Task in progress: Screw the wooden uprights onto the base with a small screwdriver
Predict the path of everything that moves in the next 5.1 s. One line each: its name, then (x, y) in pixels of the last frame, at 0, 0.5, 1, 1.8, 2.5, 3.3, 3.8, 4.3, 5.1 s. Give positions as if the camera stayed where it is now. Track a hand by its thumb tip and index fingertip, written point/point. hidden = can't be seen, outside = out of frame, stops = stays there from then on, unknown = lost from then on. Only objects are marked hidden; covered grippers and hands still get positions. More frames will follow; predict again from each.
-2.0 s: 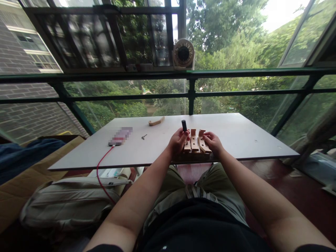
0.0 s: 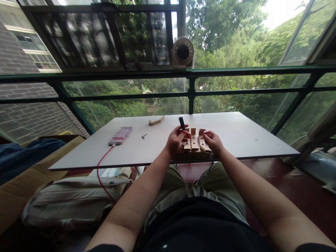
left hand: (187, 131)/(188, 127) (186, 131)/(189, 129) (186, 131)/(191, 131) (190, 133)/(187, 132) (188, 132)/(191, 133) (191, 135)/(192, 135) (189, 132)/(190, 133) stops

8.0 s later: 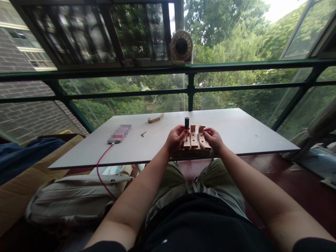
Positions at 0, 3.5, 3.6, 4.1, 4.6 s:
right hand: (203, 133)/(203, 132) (223, 150)/(222, 151) (212, 124)/(212, 129) (210, 131)/(210, 133) (212, 137)/(209, 137)

